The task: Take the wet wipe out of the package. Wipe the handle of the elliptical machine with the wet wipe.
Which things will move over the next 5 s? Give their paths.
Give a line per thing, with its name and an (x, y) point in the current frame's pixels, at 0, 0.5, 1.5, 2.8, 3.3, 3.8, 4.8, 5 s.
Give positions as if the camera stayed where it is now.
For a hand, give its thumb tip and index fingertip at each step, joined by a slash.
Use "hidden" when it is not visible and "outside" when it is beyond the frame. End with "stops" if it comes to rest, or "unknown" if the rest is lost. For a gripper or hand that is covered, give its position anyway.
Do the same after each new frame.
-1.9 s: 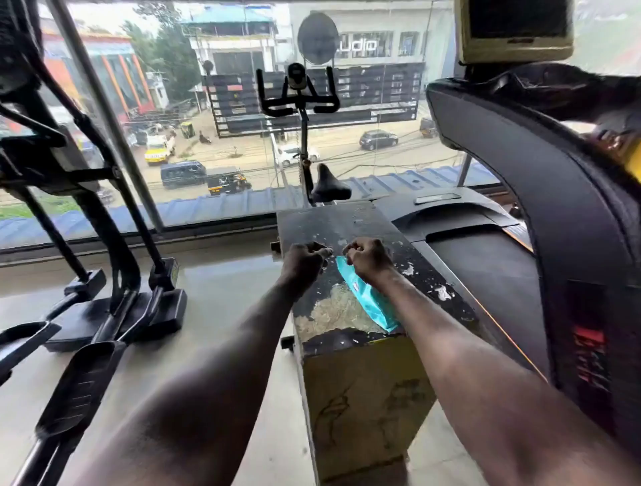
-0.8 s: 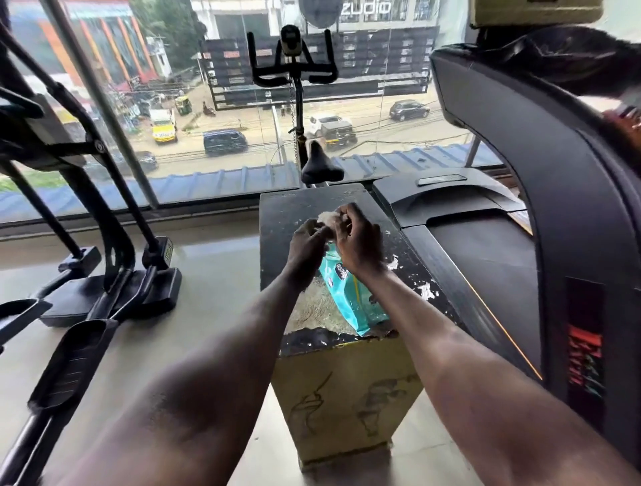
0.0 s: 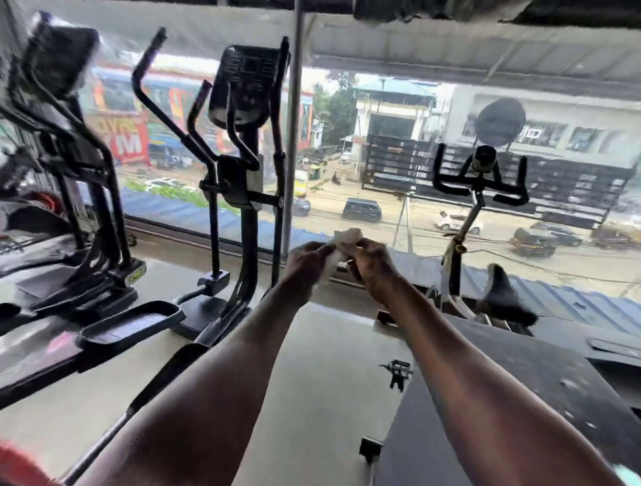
white wet wipe: (340, 248) (294, 182) (280, 62) (279, 48) (287, 45) (278, 37) (272, 69) (273, 63)
left hand: (331, 242)/(333, 248) (294, 184)/(292, 186) (271, 64)/(272, 64) (267, 39)/(276, 49) (265, 40)/(278, 50) (263, 43)/(276, 52) (260, 48)/(275, 57) (262, 49)/(277, 58)
right hand: (336, 244)/(340, 248) (297, 180)/(297, 177) (283, 66)/(281, 59) (280, 54)/(279, 48) (279, 49)/(279, 49) (281, 50)/(276, 45) (277, 73)/(272, 72) (276, 60)/(275, 53)

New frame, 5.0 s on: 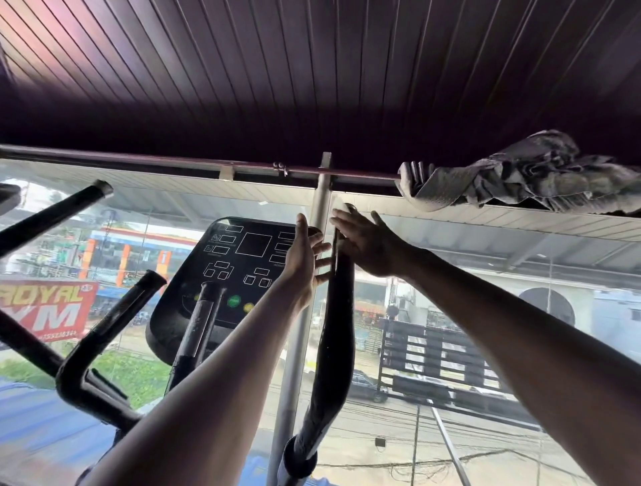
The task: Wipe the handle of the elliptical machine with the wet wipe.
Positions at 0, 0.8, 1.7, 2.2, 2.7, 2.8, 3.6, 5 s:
white wet wipe: (328, 248) (343, 199) hidden hidden (323, 285) (327, 284) (365, 278) (357, 267)
left hand: (302, 218)/(326, 237) (299, 220)/(325, 237) (287, 232)/(318, 247) (289, 246)/(321, 265) (300, 237)/(326, 259) (310, 235)/(331, 257) (345, 259)/(359, 270) (348, 246)/(353, 274)
right hand: (334, 242)/(327, 227) (333, 238)/(330, 222) (322, 296)/(301, 279) (334, 279)/(316, 266) (331, 295)/(318, 291) (334, 314)/(322, 310) (369, 268)/(360, 277) (356, 271)/(351, 259)

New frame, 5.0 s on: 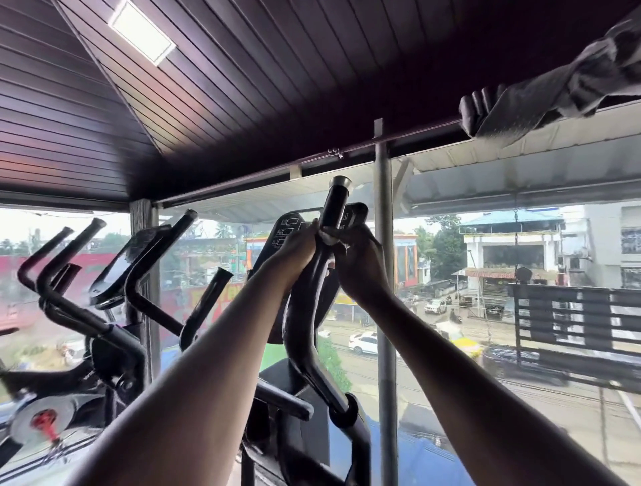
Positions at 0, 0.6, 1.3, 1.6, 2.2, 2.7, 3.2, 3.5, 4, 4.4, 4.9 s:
white wet wipe: (330, 238) (306, 258) (282, 306) (278, 317) (271, 341) (293, 365) (309, 389) (300, 365) (321, 403) stops
left hand: (320, 219)/(331, 244) (266, 250)/(327, 281) (247, 286)/(290, 305) (254, 297)/(290, 308) (270, 336)/(273, 341) (281, 345)/(287, 334) (298, 375)/(308, 359) (299, 380)/(304, 353) (315, 405)/(320, 376) (324, 415)/(327, 383) (322, 418)/(329, 386)
right hand: (329, 242)/(323, 231) (312, 262)/(306, 253) (288, 307)/(286, 298) (260, 354)/(257, 343) (277, 354)/(271, 337) (294, 335)/(290, 340) (280, 337)/(303, 351) (278, 339)/(298, 347) (278, 341)/(298, 345) (282, 342)/(302, 347) (281, 343)/(306, 346)

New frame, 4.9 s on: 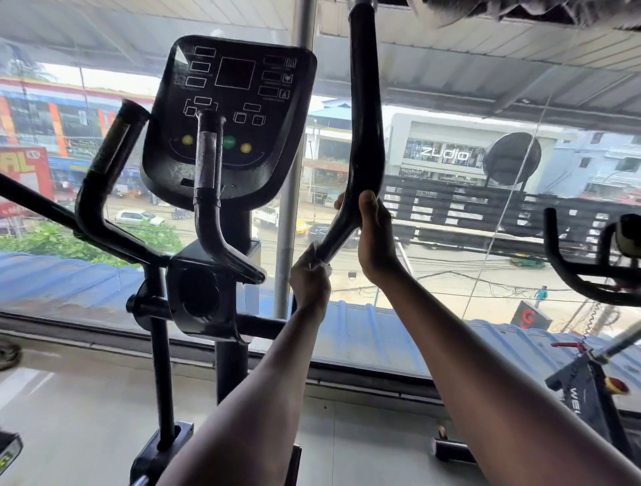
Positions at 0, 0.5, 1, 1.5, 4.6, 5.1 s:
white wet wipe: (317, 260) (335, 224) (344, 244) (346, 241) hidden hidden
left hand: (321, 269)/(320, 243) (334, 229)/(340, 213) (325, 214)/(338, 216) (328, 219)/(337, 230) (311, 233)/(317, 228) (320, 238)/(316, 231)
right hand: (364, 189)/(337, 201) (336, 243)/(344, 229) (357, 245)/(352, 239) (327, 242)/(348, 247) (342, 229)/(333, 245) (338, 223)/(324, 239)

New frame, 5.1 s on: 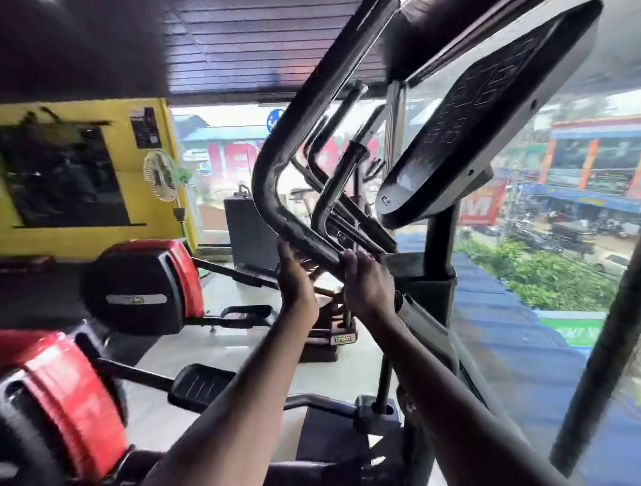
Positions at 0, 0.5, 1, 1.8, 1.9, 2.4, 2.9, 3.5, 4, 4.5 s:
white wet wipe: hidden (359, 270) (344, 258) (302, 220) (289, 207) (284, 193) (291, 218) (313, 127) (309, 165) (367, 53)
left hand: (283, 239)/(309, 240) (327, 251)/(335, 255) (288, 235)/(299, 237) (250, 215)/(259, 200) (247, 210)/(260, 196) (238, 196)/(254, 181) (249, 173)/(263, 162) (268, 143)/(271, 133) (293, 90)/(311, 96) (332, 43)/(333, 48)
right hand: (343, 246)/(338, 260) (364, 274)/(359, 276) (351, 258)/(344, 260) (308, 218)/(298, 218) (301, 207)/(290, 205) (282, 208)/(274, 191) (289, 219)/(277, 212) (310, 134)/(314, 125) (302, 154)/(303, 140) (368, 55)/(371, 47)

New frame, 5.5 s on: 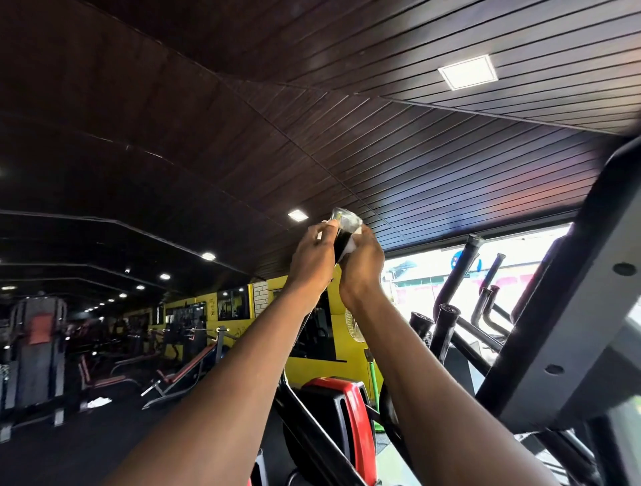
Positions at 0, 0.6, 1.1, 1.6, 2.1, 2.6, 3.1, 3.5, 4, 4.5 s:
white wet wipe: (350, 238) (344, 211) (345, 249) (315, 300) (290, 355) (289, 389) (327, 439) outside outside outside
left hand: (331, 221)/(338, 225) (327, 227)/(325, 227) (314, 225)/(320, 225) (297, 279)/(302, 272) (269, 336)/(286, 347) (270, 367)/(282, 376) (297, 424)/(325, 438) (342, 485)/outside outside outside
right hand: (355, 239)/(344, 228) (359, 208)/(343, 207) (365, 221)/(321, 227) (313, 290)/(300, 288) (286, 355)/(279, 342) (288, 388)/(284, 383) (331, 440)/(327, 440) outside outside outside

